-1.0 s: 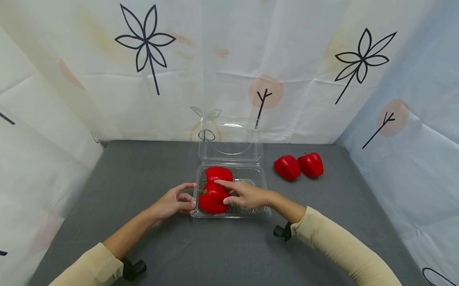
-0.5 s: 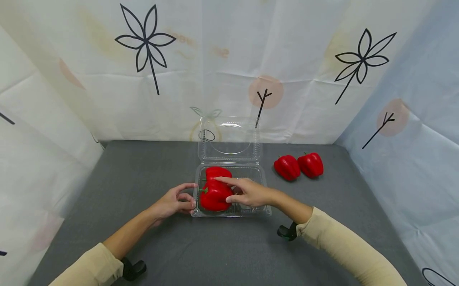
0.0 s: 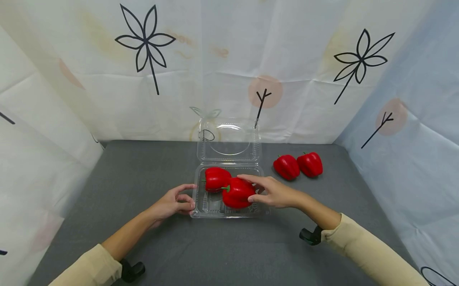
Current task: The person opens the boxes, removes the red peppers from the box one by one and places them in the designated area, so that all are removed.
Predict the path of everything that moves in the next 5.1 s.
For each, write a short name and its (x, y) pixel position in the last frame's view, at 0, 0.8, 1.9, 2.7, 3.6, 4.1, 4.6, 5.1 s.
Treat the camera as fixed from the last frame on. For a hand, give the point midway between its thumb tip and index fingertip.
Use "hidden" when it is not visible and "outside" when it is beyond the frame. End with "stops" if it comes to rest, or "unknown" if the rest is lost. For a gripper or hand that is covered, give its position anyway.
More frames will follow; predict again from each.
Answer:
red bell pepper: (238, 193) (286, 185) (318, 186) stops
right hand: (241, 190) (292, 185) (324, 187) (322, 185) (278, 170) (243, 175) (228, 183) (221, 181)

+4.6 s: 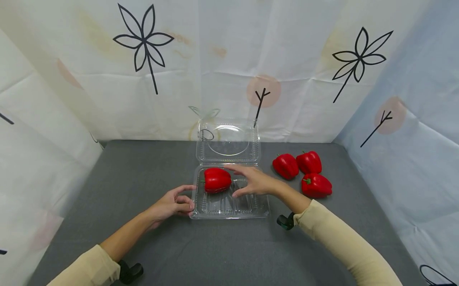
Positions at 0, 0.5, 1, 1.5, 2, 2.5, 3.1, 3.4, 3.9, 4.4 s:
red bell pepper: (217, 180) (217, 180) (216, 180) (216, 181) (223, 183) (243, 184) (266, 177) (275, 178) (285, 182) (284, 185)
right hand: (227, 182) (221, 181) (218, 180) (217, 180) (225, 181) (245, 184) (270, 177) (281, 178) (289, 183) (289, 186)

